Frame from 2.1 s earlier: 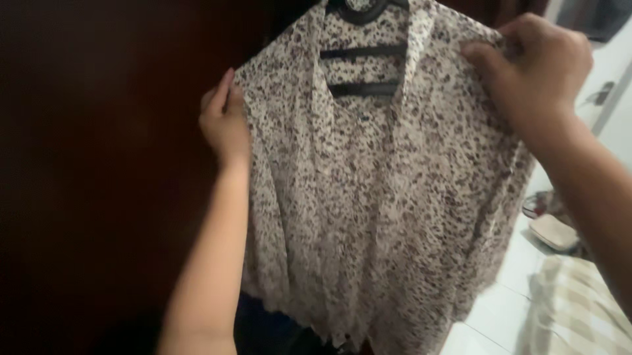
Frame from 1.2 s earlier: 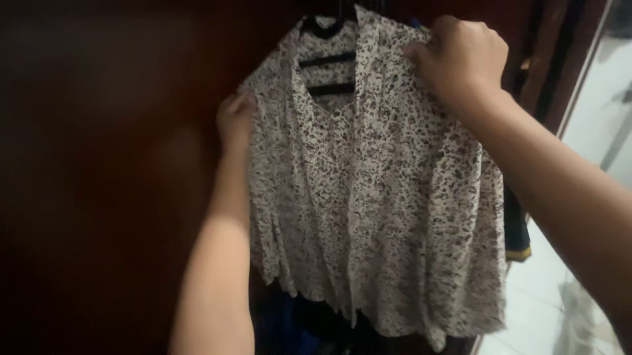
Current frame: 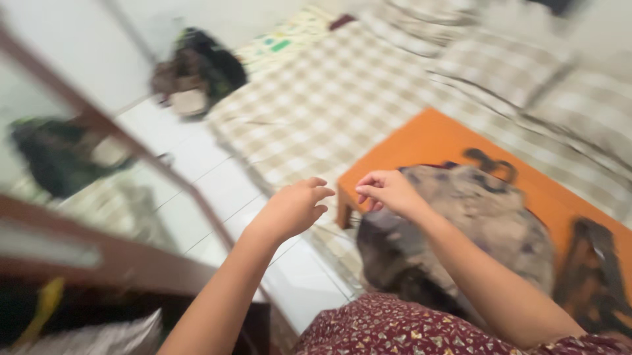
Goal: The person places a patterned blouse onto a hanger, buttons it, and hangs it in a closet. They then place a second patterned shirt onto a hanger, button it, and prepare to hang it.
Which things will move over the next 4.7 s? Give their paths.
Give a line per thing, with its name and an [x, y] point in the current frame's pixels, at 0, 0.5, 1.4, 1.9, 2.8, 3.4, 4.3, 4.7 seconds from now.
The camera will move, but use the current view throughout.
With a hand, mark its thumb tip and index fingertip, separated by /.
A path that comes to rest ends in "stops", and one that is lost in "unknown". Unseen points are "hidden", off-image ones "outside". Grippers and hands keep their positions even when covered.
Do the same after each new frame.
brown tie-dye shirt: [464, 232] [464, 232] [497, 220] [496, 221] [501, 228] [496, 228] stops
left hand: [322, 210]/[331, 193] [427, 231]/[435, 223] [443, 240]/[446, 238] [484, 226]/[479, 229] [486, 224]/[489, 227] [465, 214]/[468, 215] [470, 242]/[468, 242] [469, 240]/[467, 237]
right hand: [360, 188]/[358, 190] [480, 238]/[479, 241] [492, 231]/[493, 218] [492, 228]/[493, 224] [505, 222]/[500, 222] [485, 244]/[491, 236] [474, 245]/[477, 242] [481, 237]/[481, 238]

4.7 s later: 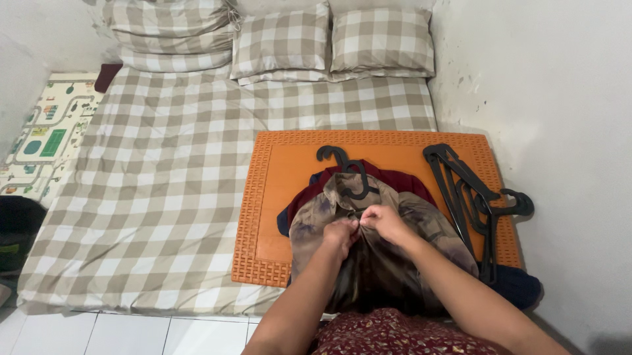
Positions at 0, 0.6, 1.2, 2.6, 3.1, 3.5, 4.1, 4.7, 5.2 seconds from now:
brown tie-dye shirt: [373, 254] [374, 253] [373, 254] [374, 247] [373, 246] [374, 247] [376, 245] [374, 236] [369, 243]
left hand: [356, 222]/[353, 221] [358, 212]/[357, 214] [361, 213]/[360, 213] [365, 201]/[361, 204] [359, 204]/[361, 204] [360, 202]/[359, 201] [330, 179]/[331, 180] [333, 131]/[335, 132] [358, 180]/[354, 189]
right hand: [363, 222]/[363, 222] [364, 213]/[363, 215] [366, 211]/[364, 214] [368, 204]/[368, 204] [371, 207]/[368, 203] [371, 205]/[369, 201] [393, 182]/[389, 180] [372, 175]/[369, 170] [372, 184]/[371, 184]

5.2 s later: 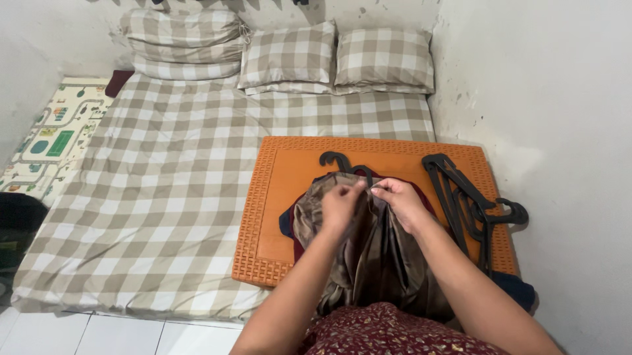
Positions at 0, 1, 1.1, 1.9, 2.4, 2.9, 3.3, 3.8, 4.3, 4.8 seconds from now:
left hand: [361, 186]/[357, 194] [359, 198]/[360, 199] [359, 198]/[359, 198] [370, 198]/[368, 197] [366, 200]/[365, 201] [340, 180]/[343, 182] [367, 202]/[367, 205] [363, 202]/[365, 205] [367, 202]/[368, 205] [366, 202]/[365, 191]
right hand: [373, 190]/[372, 190] [370, 199]/[367, 195] [372, 198]/[369, 195] [380, 195]/[377, 194] [380, 199]/[375, 200] [373, 216]/[374, 209] [374, 209]/[373, 204] [371, 207]/[371, 203] [375, 204]/[373, 200] [378, 200]/[374, 198]

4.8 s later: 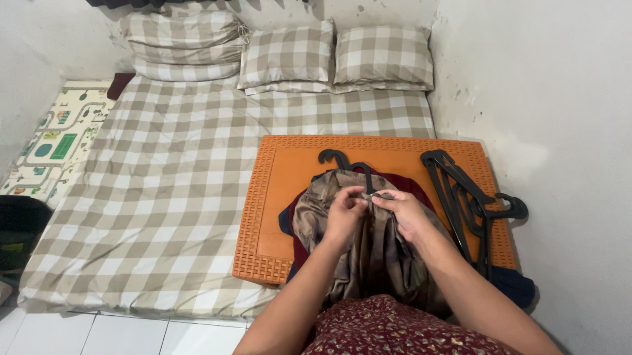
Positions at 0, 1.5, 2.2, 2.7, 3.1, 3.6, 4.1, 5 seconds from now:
left hand: [365, 202]/[363, 191] [362, 208]/[365, 201] [364, 210]/[362, 202] [367, 201]/[360, 205] [362, 201]/[364, 201] [361, 199]/[364, 201] [360, 202]/[360, 202] [369, 202]/[366, 207]

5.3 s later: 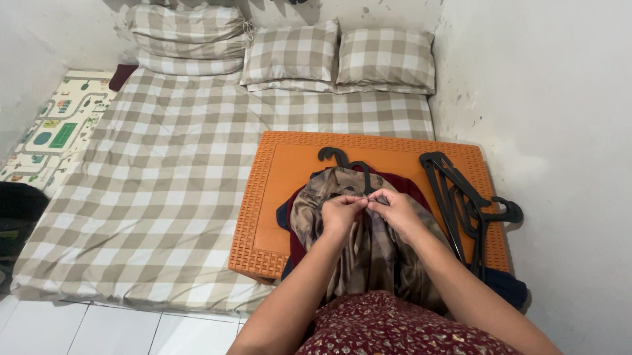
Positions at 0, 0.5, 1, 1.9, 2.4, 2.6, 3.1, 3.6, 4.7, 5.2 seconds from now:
brown tie-dye shirt: [369, 239] [370, 239] [370, 240] [369, 240] [370, 237] [370, 237] [372, 240] [364, 243] [358, 242] [397, 167]
black plastic hanger: [365, 192] [365, 192] [365, 192] [365, 192] [365, 192] [365, 192] [365, 192] [363, 200] [388, 190] [477, 79]
left hand: [365, 199]/[363, 200] [359, 204]/[362, 203] [357, 206]/[358, 205] [364, 202]/[361, 199] [363, 201]/[360, 204] [365, 201]/[363, 202] [296, 184]/[292, 188] [299, 224]/[295, 221] [328, 165]/[323, 158] [319, 1]/outside
right hand: [369, 204]/[369, 202] [367, 205]/[366, 204] [369, 210]/[365, 206] [376, 203]/[374, 204] [375, 203]/[374, 201] [377, 202]/[379, 197] [418, 180]/[423, 179] [375, 202]/[378, 195] [411, 193]/[414, 190] [506, 42]/[514, 34]

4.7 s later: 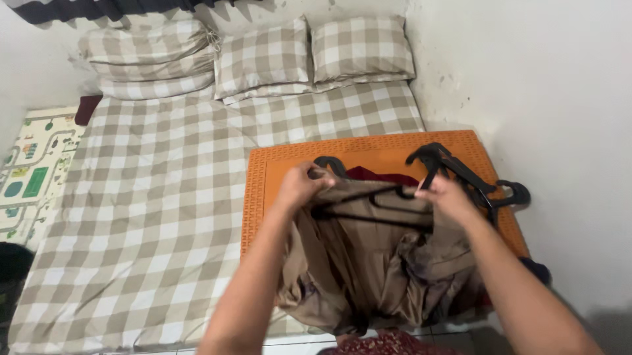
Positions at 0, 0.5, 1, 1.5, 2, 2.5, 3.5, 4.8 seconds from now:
brown tie-dye shirt: [370, 256] [407, 183] [445, 129] [451, 124] [453, 120] [444, 121] [428, 118] [337, 180]
black plastic hanger: [400, 207] [559, 113] outside outside outside outside hidden hidden
left hand: [325, 180]/[318, 173] [289, 12]/[282, 1] outside outside outside outside outside outside
right hand: [417, 194]/[419, 190] [511, 25]/[519, 15] unknown

